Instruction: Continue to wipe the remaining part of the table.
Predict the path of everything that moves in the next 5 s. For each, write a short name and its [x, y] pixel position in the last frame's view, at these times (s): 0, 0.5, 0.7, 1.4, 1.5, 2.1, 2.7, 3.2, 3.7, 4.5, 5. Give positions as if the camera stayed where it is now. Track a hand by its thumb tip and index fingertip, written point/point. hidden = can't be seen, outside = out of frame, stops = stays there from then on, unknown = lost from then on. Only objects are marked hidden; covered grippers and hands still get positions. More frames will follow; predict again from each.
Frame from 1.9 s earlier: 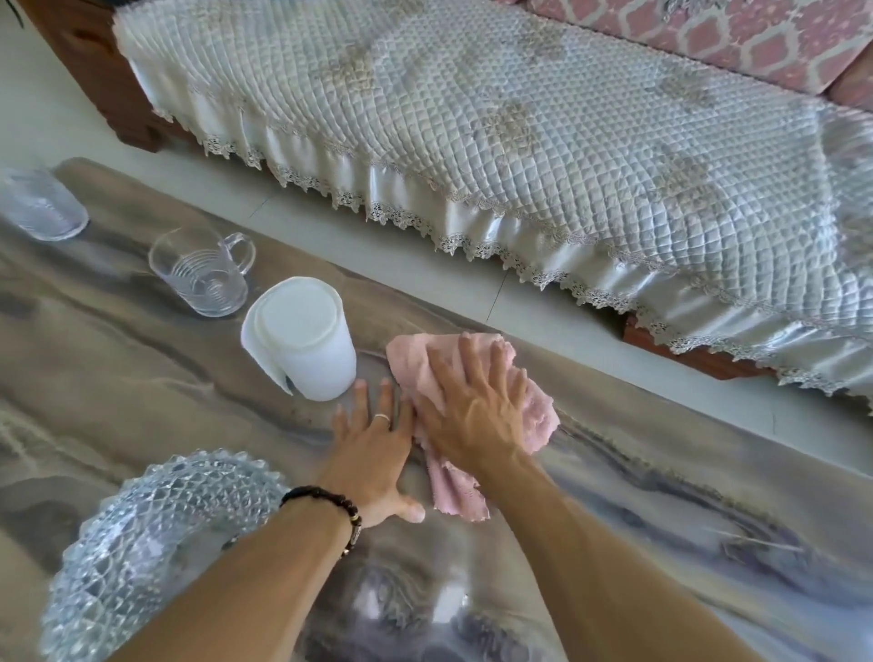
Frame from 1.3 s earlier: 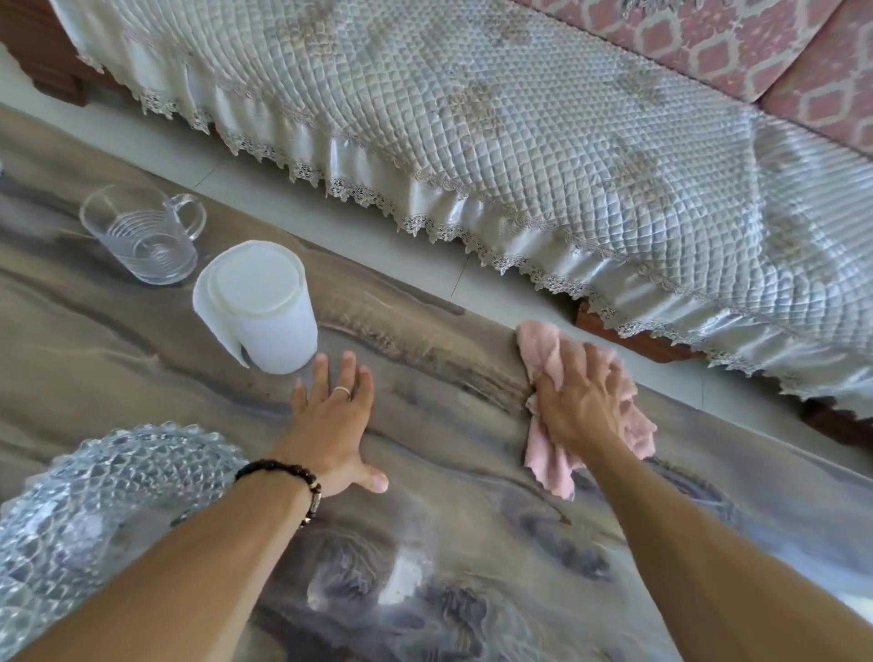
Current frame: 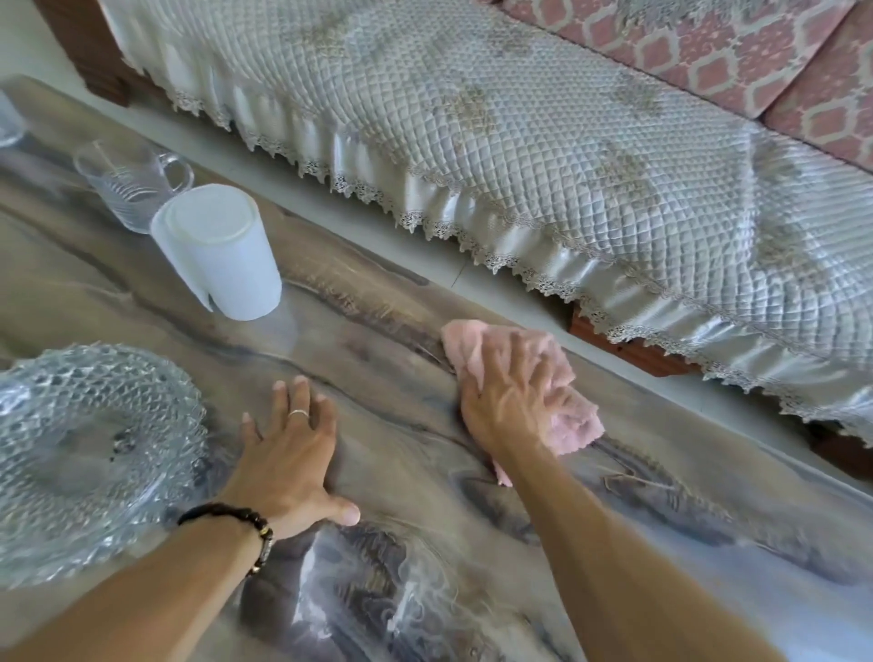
pink cloth: [520, 389] [434, 440] [485, 411] [408, 460] [401, 442] [457, 551] [371, 525] outside outside outside outside
left hand: [362, 509]/[326, 388] [359, 507]/[311, 407] [288, 586]/[241, 515] [245, 647]/[175, 555] [244, 634]/[171, 540] [301, 652]/[227, 530] outside/[136, 654] outside outside outside outside
right hand: [468, 368]/[481, 335] [391, 481]/[385, 424] [431, 394]/[446, 361] [360, 465]/[358, 413] [341, 451]/[351, 400] [414, 602]/[408, 515] [299, 547]/[315, 485] outside outside/[392, 658] outside outside

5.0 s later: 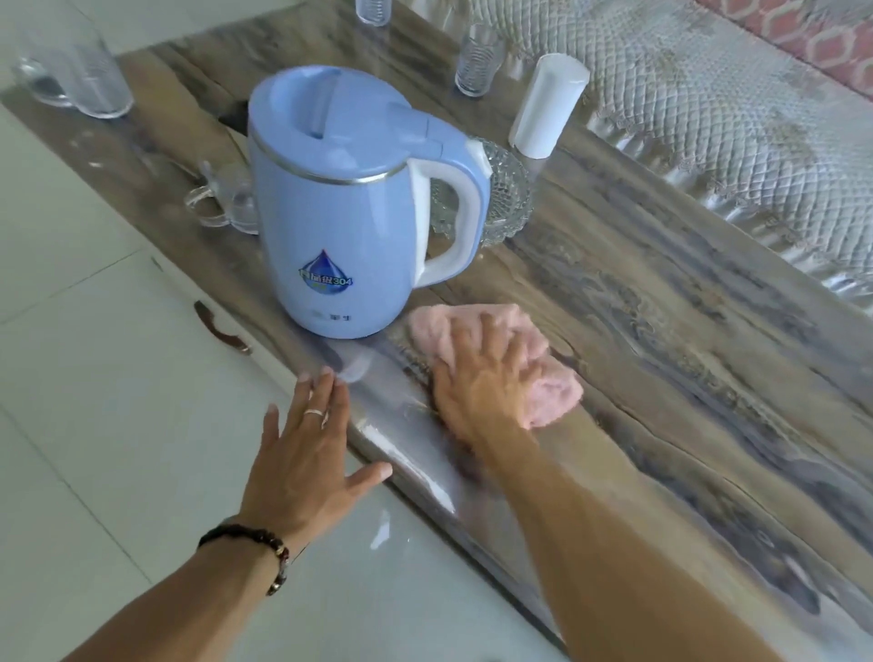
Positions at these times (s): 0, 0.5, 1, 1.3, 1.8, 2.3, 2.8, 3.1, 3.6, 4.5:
pink cloth: [492, 362] [504, 476] [629, 470] [628, 433] [702, 427] [679, 495] [631, 505] [729, 464] [685, 404] [723, 356]
left hand: [391, 456]/[336, 371] [406, 454]/[383, 416] [525, 476]/[487, 409] [552, 479]/[526, 392] [558, 476]/[526, 391] [512, 539]/[488, 478] [549, 534]/[526, 467] [594, 493]/[564, 426] [613, 407]/[587, 354] [627, 355]/[597, 275]
right hand: [444, 361]/[455, 327] [444, 523]/[443, 460] [595, 477]/[584, 429] [594, 469]/[577, 414] [663, 420]/[659, 378] [632, 491]/[626, 443] [584, 519]/[588, 465] [681, 438]/[694, 405] [643, 425]/[637, 385] [692, 366]/[681, 332]

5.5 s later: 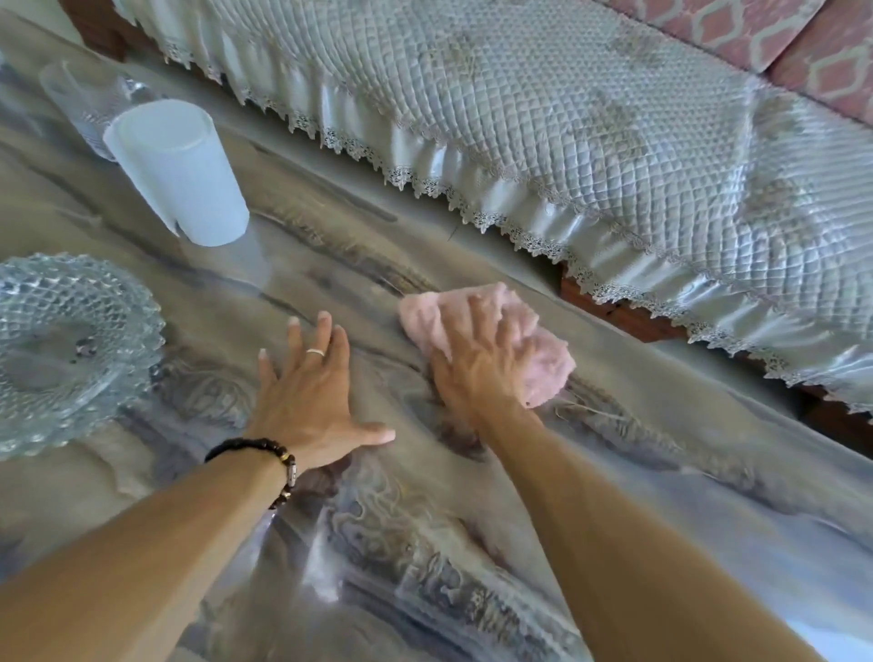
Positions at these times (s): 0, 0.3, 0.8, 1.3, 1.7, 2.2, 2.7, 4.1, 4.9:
pink cloth: [487, 344] [539, 336] [512, 324] [623, 399] [636, 435] [659, 487] [540, 540] outside outside
left hand: [399, 433]/[339, 322] [413, 434]/[366, 327] [412, 431]/[364, 326] [471, 464]/[458, 356] [474, 458]/[461, 353] [479, 456]/[460, 355] [430, 552]/[444, 426] outside/[369, 546] outside
right hand: [437, 344]/[446, 309] [494, 315]/[505, 290] [460, 326]/[465, 294] [581, 409]/[577, 368] [588, 448]/[588, 401] [610, 444]/[637, 418] [474, 549]/[493, 490] outside/[596, 654] outside

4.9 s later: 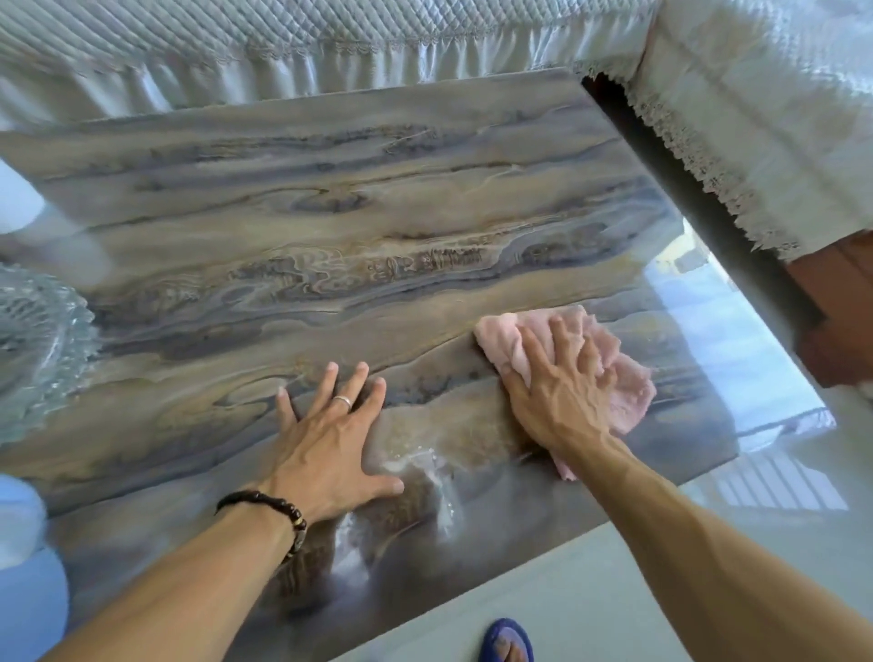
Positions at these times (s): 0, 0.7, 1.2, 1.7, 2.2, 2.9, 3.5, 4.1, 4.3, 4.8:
pink cloth: [563, 371] [589, 471] [624, 458] [595, 418] [610, 368] [527, 289] [528, 208] [516, 196] [479, 152] [467, 134]
left hand: [409, 476]/[382, 367] [418, 519]/[395, 405] [466, 516]/[436, 412] [547, 456]/[500, 358] [507, 374]/[468, 302] [440, 266]/[409, 236] [434, 221]/[403, 219] [414, 174]/[383, 155] [396, 155]/[369, 138] [397, 125]/[370, 123]
right hand: [513, 360]/[525, 320] [534, 504]/[533, 436] [567, 452]/[582, 400] [547, 459]/[538, 408] [572, 387]/[561, 347] [488, 315]/[484, 277] [486, 208]/[490, 181] [499, 218]/[477, 198] [445, 158]/[437, 137] [448, 161]/[430, 140]

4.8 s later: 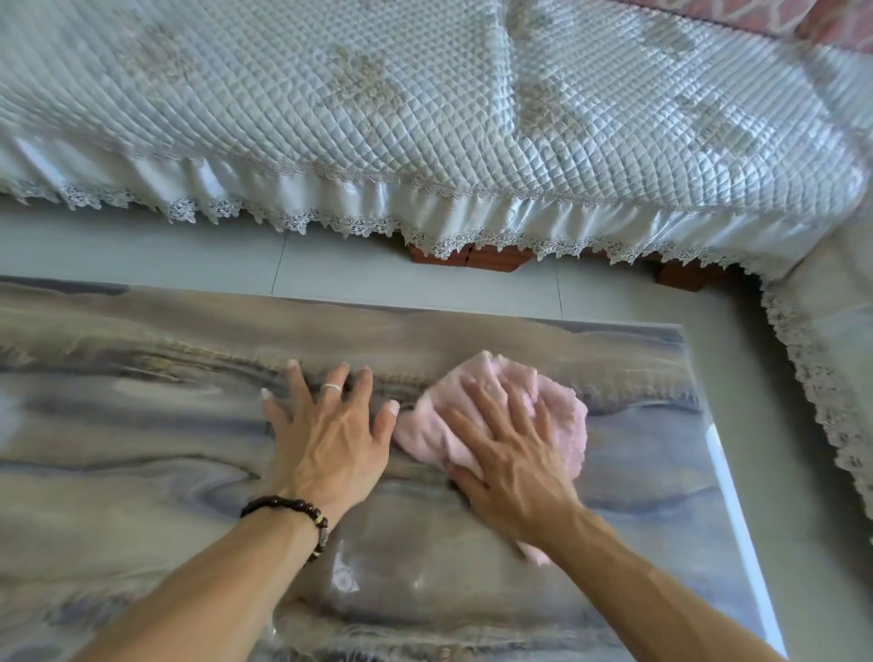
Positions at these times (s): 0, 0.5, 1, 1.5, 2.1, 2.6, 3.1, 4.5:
pink cloth: [495, 420] [533, 345] [583, 354] [639, 393] [659, 400] [583, 467] [695, 531] [708, 646]
left hand: [392, 397]/[368, 361] [402, 383]/[394, 353] [465, 378]/[446, 338] [538, 404]/[509, 365] [525, 421]/[507, 379] [502, 459]/[484, 432] [541, 519]/[505, 463] [513, 657]/[487, 549]
right hand: [451, 457]/[443, 405] [494, 343]/[484, 307] [533, 348]/[539, 309] [596, 407]/[590, 368] [589, 382]/[598, 347] [524, 509]/[514, 448] [638, 529]/[631, 472] [639, 599]/[639, 541]

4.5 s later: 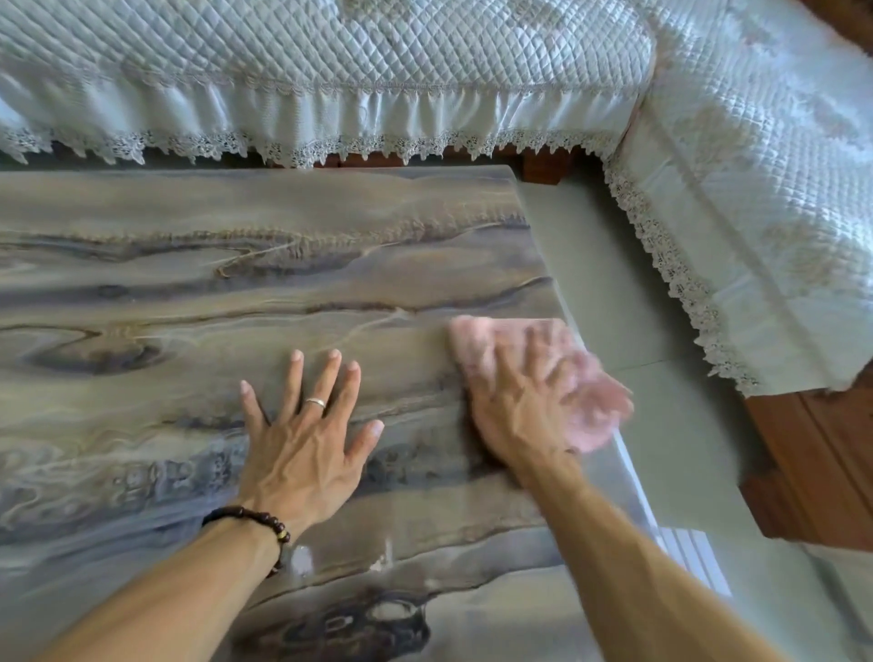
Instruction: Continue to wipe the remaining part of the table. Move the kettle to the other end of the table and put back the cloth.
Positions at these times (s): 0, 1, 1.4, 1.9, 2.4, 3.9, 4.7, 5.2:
pink cloth: [536, 384] [548, 599] outside outside outside outside outside hidden
left hand: [375, 419]/[353, 362] [384, 582]/[342, 498] outside/[362, 549] outside/[354, 591] outside/[367, 607] outside outside unknown
right hand: [482, 365]/[482, 330] [465, 576]/[440, 513] [445, 626]/[424, 562] outside/[455, 650] [592, 597]/[596, 536] outside outside unknown

